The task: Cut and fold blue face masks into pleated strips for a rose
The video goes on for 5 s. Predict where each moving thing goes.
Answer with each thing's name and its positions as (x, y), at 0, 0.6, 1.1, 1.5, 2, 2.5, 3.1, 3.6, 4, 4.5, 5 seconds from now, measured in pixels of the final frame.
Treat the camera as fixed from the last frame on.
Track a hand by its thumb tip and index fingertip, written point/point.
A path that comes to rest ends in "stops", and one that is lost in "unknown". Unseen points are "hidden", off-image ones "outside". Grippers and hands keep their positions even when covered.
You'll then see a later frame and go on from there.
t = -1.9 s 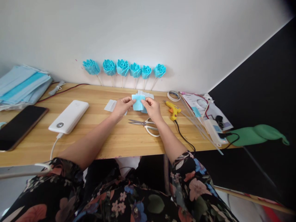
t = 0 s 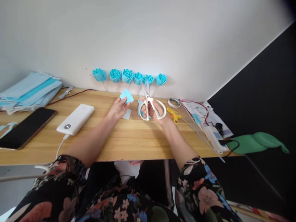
white-handled scissors: (150, 104) (145, 117) (144, 117) (144, 117) (144, 114) (144, 114) stops
left hand: (127, 98)/(126, 94) (124, 97)/(123, 95) (127, 97)/(125, 95) (132, 100)/(131, 98) (133, 100)/(131, 99) (133, 100)/(131, 98) (131, 97)/(130, 99) (127, 94)/(126, 97) stops
right hand: (152, 99)/(141, 102) (145, 112)/(135, 115) (144, 112)/(134, 115) (145, 112)/(135, 114) (146, 107)/(136, 111) (144, 107)/(135, 111) (143, 111)/(135, 113) (142, 112)/(133, 113) stops

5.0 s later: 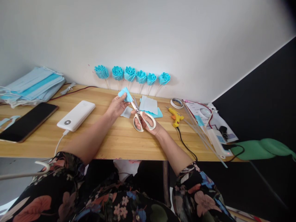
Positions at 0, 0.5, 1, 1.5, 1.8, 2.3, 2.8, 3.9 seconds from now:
small blue mask piece: (126, 95) (132, 100) (132, 100) (130, 100) (129, 100) (127, 98) (132, 102) (131, 103)
left hand: (128, 92)/(127, 95) (136, 99)/(134, 100) (136, 99)/(134, 101) (134, 99)/(132, 101) (133, 96)/(132, 100) (130, 93)/(129, 97) (135, 99)/(135, 102) (134, 100)/(133, 103)

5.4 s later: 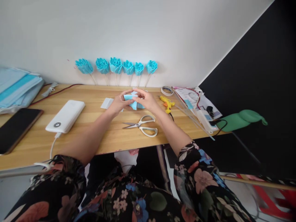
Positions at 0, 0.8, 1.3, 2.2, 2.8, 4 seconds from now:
white-handled scissors: (142, 126) (142, 126) (142, 126) (142, 126) (143, 128) (150, 119)
small blue mask piece: (131, 100) (134, 100) (133, 100) (130, 115) stops
left hand: (136, 101)/(134, 92) (132, 97)/(129, 88) (128, 94)/(125, 85) (126, 107)/(127, 107) (129, 114)/(132, 115) (120, 92)/(124, 98)
right hand: (133, 98)/(132, 90) (139, 95)/(141, 102) (140, 95)/(141, 101) (133, 106)/(131, 102) (149, 132)/(143, 125) (127, 100)/(126, 98)

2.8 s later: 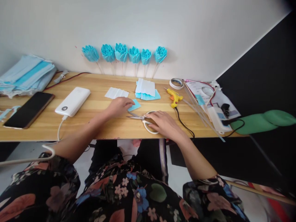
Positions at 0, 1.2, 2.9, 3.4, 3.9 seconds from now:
white-handled scissors: (145, 120) (151, 111) stops
left hand: (131, 105)/(135, 106) (122, 80)/(127, 87) (124, 88)/(127, 86) (131, 90)/(134, 91) (125, 82)/(131, 90)
right hand: (150, 125)/(144, 117) (130, 88)/(129, 87) (129, 91)/(127, 93) (133, 87)/(129, 88) (133, 87)/(132, 84)

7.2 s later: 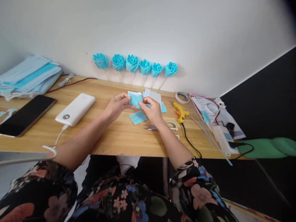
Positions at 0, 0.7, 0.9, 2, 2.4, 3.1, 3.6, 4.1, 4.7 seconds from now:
white-handled scissors: (160, 128) (164, 131) (163, 131) (150, 110) (147, 111) (146, 110) (146, 110) (147, 111) (143, 113)
blue mask piece with white backing: (136, 99) (129, 94) (128, 94) (121, 91) (121, 91) (129, 96) (128, 94) (127, 93) (120, 93)
left hand: (134, 97)/(131, 100) (128, 95)/(127, 94) (128, 94)/(127, 94) (122, 93)/(121, 91) (121, 93)/(122, 91) (130, 98)/(130, 96) (130, 96)/(129, 95) (129, 94)/(128, 94) (127, 91)/(124, 94)
right hand: (139, 103)/(141, 105) (163, 130)/(160, 125) (168, 135)/(161, 127) (156, 104)/(139, 110) (151, 107)/(137, 112) (149, 106)/(135, 109) (150, 105)/(134, 109) (147, 104)/(135, 109) (147, 107)/(132, 112)

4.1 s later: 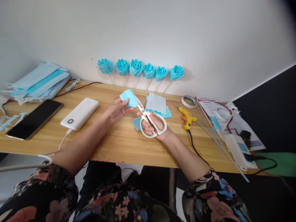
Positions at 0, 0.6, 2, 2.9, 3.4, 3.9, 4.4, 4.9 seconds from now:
blue mask piece with white backing: (129, 98) (123, 98) (123, 97) (123, 97) (127, 99) (125, 97) stops
left hand: (131, 99)/(131, 99) (129, 95)/(126, 99) (126, 93)/(127, 97) (120, 92)/(126, 96) (123, 90)/(131, 96) (126, 95)/(129, 96) (129, 97)/(130, 97) (126, 97)/(127, 97)
right hand: (149, 110)/(137, 115) (149, 113)/(134, 117) (148, 115)/(134, 118) (149, 116)/(134, 120) (149, 116)/(134, 119) (149, 113)/(134, 117) stops

